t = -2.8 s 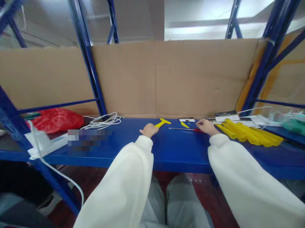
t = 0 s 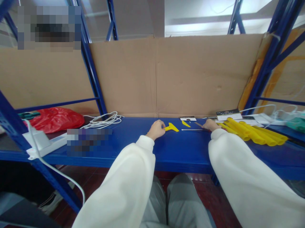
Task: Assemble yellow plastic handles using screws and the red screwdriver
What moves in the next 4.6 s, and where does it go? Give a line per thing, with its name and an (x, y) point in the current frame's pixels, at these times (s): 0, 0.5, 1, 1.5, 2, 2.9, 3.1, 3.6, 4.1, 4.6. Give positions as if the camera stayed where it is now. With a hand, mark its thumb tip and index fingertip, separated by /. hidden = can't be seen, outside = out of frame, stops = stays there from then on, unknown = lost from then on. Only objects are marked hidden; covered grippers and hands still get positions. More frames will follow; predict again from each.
metal scraper blade: (199, 125) (195, 122) (191, 119) (179, 118) (176, 121) (175, 125) (175, 127) (181, 128) (179, 126) (177, 129)
left hand: (164, 129)/(166, 128) (165, 130)/(169, 126) (162, 132)/(168, 124) (164, 128)/(169, 120) (164, 128)/(169, 121) (166, 130)/(173, 126) (167, 130)/(174, 127) (172, 130)/(179, 127) (169, 130)/(176, 125) (169, 132)/(175, 128)

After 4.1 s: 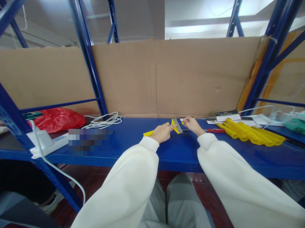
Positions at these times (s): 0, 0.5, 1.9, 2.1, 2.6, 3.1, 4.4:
small yellow clamp plate: (183, 123) (185, 124) (188, 119) (188, 119) (181, 117) (178, 122) (183, 124)
right hand: (182, 120)/(182, 123) (184, 125)/(186, 127) (189, 115)/(188, 116) (188, 114)/(187, 117) (176, 116)/(182, 121) (173, 128)/(179, 128) (179, 122)/(181, 124)

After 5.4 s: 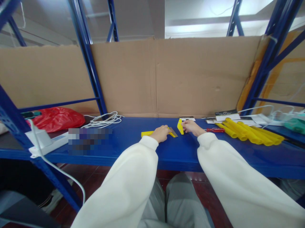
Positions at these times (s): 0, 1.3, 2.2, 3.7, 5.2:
yellow T-shaped scraper handle: (159, 133) (159, 133) (160, 133) (161, 130) (163, 137)
small yellow clamp plate: (180, 127) (173, 130) (173, 132) (176, 125) (167, 124)
left hand: (166, 133)/(171, 133) (168, 134)/(172, 127) (168, 133)/(171, 134) (169, 127)/(173, 121) (169, 129)/(171, 126)

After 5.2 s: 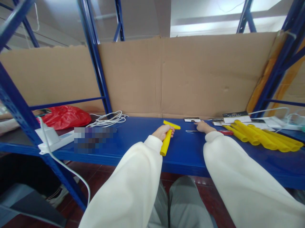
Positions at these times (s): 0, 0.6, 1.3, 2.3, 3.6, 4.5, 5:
small screw: hidden hidden hidden (190, 127) (177, 124) (177, 125) (178, 126)
right hand: (197, 126)/(193, 123) (197, 126)/(192, 124) (192, 126)/(189, 127) (189, 126)/(190, 128) (175, 124)/(176, 125) stops

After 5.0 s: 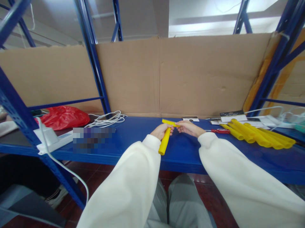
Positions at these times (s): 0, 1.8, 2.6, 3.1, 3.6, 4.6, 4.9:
red screwdriver: (211, 131) (211, 131) (208, 131) (202, 129) (195, 124) stops
small yellow clamp plate: (171, 123) hidden hidden (164, 123) stops
right hand: (173, 124)/(175, 125) (172, 124)/(176, 124) (213, 128)/(211, 129) (209, 129)/(204, 129) (201, 125)/(197, 125) stops

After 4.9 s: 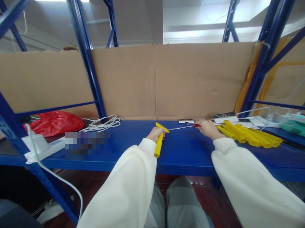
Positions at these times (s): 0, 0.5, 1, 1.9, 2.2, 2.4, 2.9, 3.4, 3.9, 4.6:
red screwdriver: (191, 126) (188, 127) (188, 129) (188, 128) (188, 128) (188, 130) (187, 132) (188, 128) stops
left hand: (166, 126)/(165, 128) (163, 132)/(164, 131) (162, 134)/(161, 132) stops
right hand: (197, 125)/(193, 126) (192, 126)/(189, 126) (193, 129)/(191, 129) (192, 126)/(192, 127) (192, 128)/(192, 127) (191, 131)/(193, 132) (190, 132)/(192, 134) (195, 129)/(193, 127) (195, 129)/(194, 128) (193, 127)/(191, 128)

